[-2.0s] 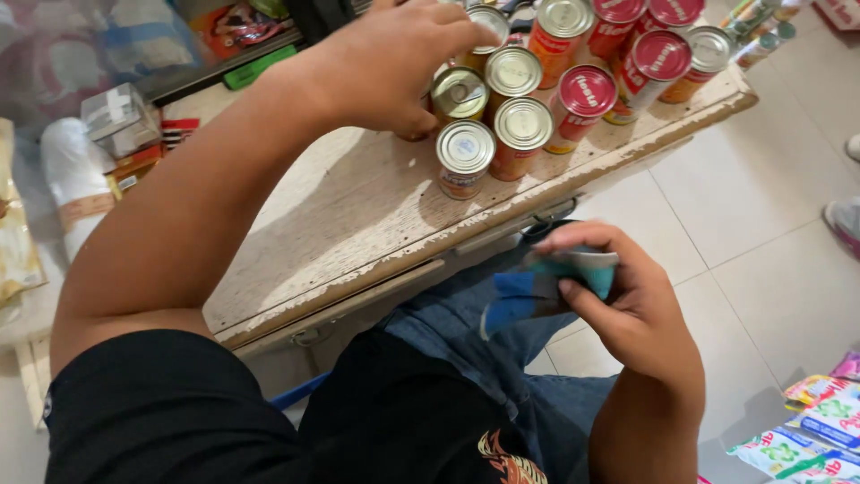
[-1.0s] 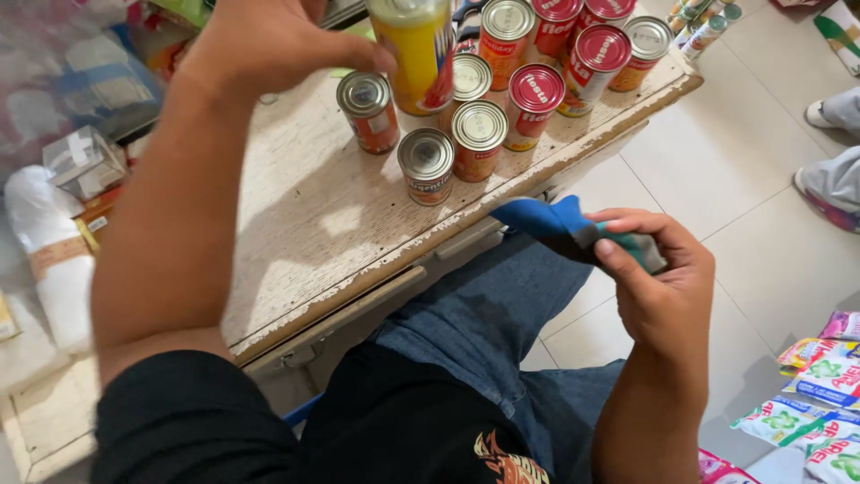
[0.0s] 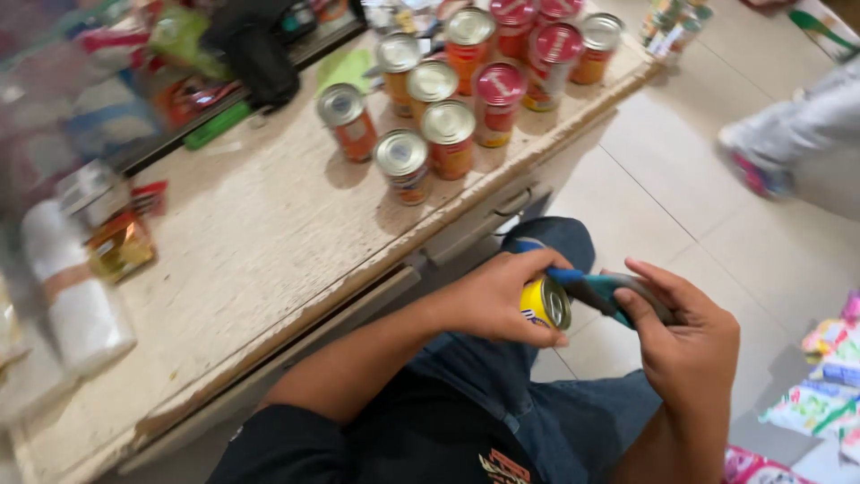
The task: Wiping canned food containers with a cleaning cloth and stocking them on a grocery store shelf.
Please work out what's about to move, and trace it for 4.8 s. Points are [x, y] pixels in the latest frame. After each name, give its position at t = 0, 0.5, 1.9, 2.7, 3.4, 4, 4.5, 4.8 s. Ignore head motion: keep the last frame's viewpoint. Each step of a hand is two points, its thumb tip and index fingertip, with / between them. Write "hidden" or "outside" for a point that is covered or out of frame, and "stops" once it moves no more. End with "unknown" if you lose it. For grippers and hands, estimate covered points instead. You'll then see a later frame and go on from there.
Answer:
blue, teal and grey cleaning cloth: [598, 289] [748, 286] [721, 329] [689, 292] [685, 298] [687, 282] stops
yellow-labelled pull-tab can: [544, 304] [646, 281] [649, 308] [633, 308] [639, 306] hidden hidden hidden
left hand: [561, 345]/[571, 283] [677, 267]/[665, 273] [665, 296]/[663, 307] [652, 281]/[649, 286] [656, 273]/[663, 287] [656, 270]/[661, 286] [648, 275]/[651, 285] [645, 275]/[648, 285]
right hand: [625, 293]/[634, 267] [745, 312]/[782, 291] [754, 332]/[758, 332] [673, 310]/[686, 305] [648, 314]/[664, 293] [635, 319]/[656, 298] [659, 311]/[687, 290] [659, 310]/[685, 290]

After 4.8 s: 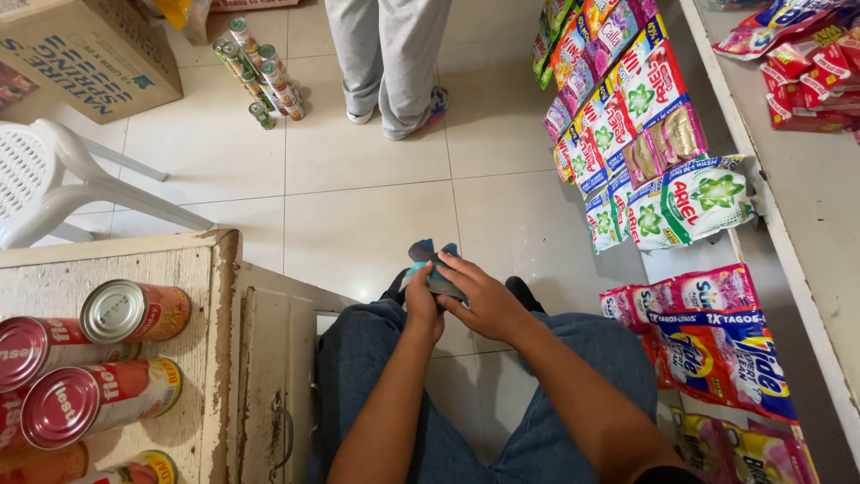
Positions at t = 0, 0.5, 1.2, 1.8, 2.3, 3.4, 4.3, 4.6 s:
blue, teal and grey cleaning cloth: [433, 265] [431, 266] [431, 269] [452, 269] [442, 270] [435, 268] [428, 251] [446, 250]
left hand: [426, 264]/[437, 265] [426, 265]/[439, 265] [424, 265]/[436, 264] [432, 264]/[446, 258] [418, 258]/[442, 257] [417, 251]/[426, 250] [409, 249]/[436, 249] [408, 249]/[434, 247]

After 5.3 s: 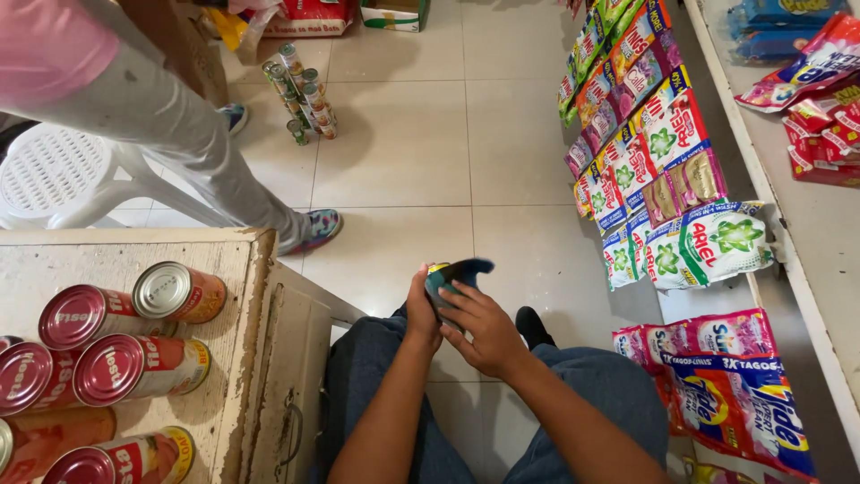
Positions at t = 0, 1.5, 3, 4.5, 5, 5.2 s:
blue, teal and grey cleaning cloth: [456, 280] [462, 279] [427, 303] [485, 318] stops
left hand: [422, 267]/[445, 266] [436, 274]/[450, 265] [402, 286]/[412, 270] [460, 289]/[481, 285] stops
right hand: [443, 331]/[439, 306] [451, 327]/[448, 290] [439, 343]/[429, 320] unknown

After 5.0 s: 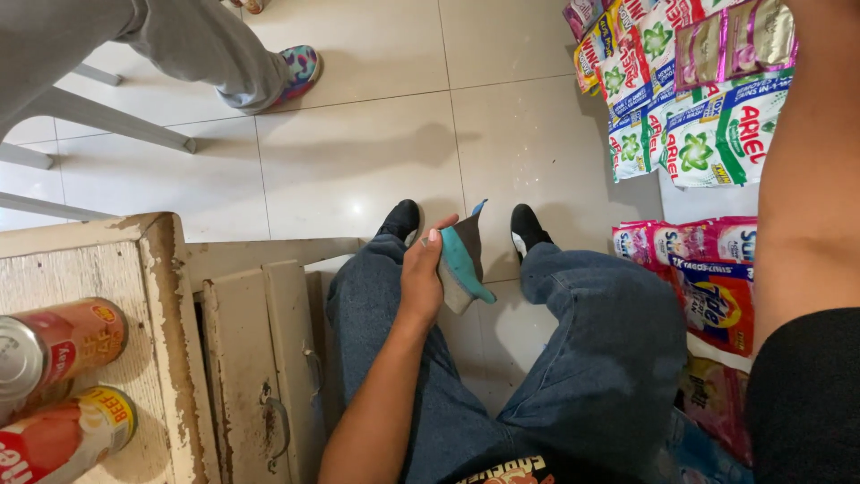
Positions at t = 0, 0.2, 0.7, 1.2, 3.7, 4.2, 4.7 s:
blue, teal and grey cleaning cloth: [462, 258] [465, 257] [462, 252] [462, 248] [457, 240] [462, 242] [452, 241]
strip of gold and pink sachets: hidden hidden [724, 58] [722, 75] [725, 143] stops
left hand: [433, 229]/[456, 218] [434, 228]/[459, 217] [432, 220]/[457, 210] [432, 217]/[457, 207] [429, 215]/[450, 218] [433, 217]/[451, 230] [417, 221]/[433, 222]

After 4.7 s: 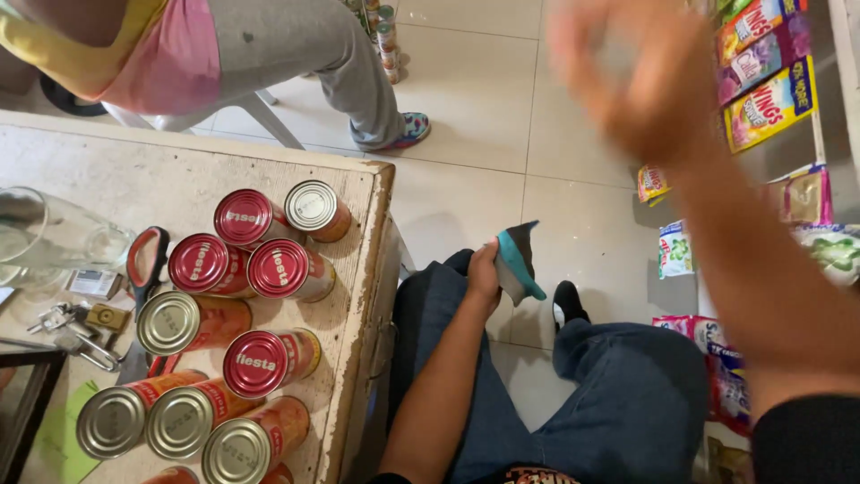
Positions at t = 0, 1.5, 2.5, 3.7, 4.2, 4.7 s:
blue, teal and grey cleaning cloth: [517, 262] [531, 237] [550, 241] stops
left hand: [491, 239]/[504, 243] [513, 219]/[523, 220] [532, 226]/[540, 218] [516, 215]/[542, 220] [526, 221]/[545, 224] [528, 219]/[548, 222]
right hand: [567, 53]/[572, 55] [513, 273]/[531, 233] [545, 258]/[566, 219] [516, 283]/[544, 235] [520, 279]/[549, 228] [534, 268]/[563, 221]

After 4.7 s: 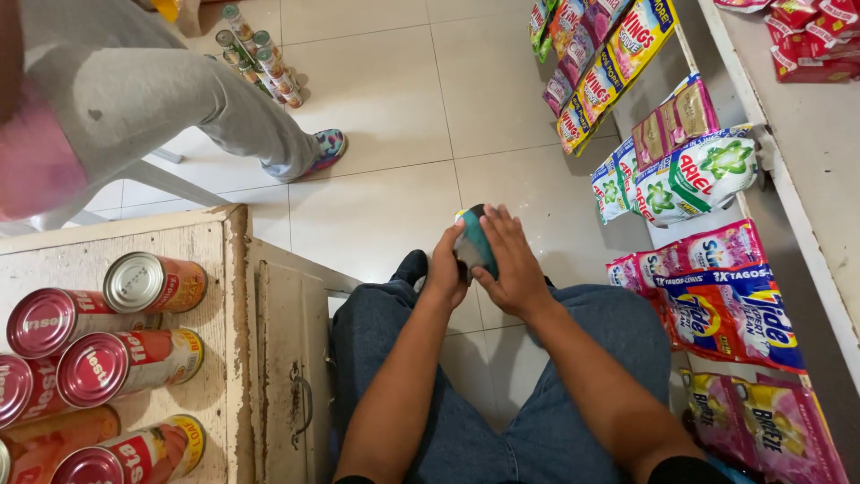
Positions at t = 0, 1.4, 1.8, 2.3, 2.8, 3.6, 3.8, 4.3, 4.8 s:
right hand: [471, 268]/[484, 217] [469, 279]/[476, 228] [473, 273]/[480, 224] [468, 280]/[472, 234] [459, 295]/[459, 249] [468, 283]/[467, 240] [469, 281]/[468, 236] [470, 277]/[472, 230] [464, 286]/[461, 241]

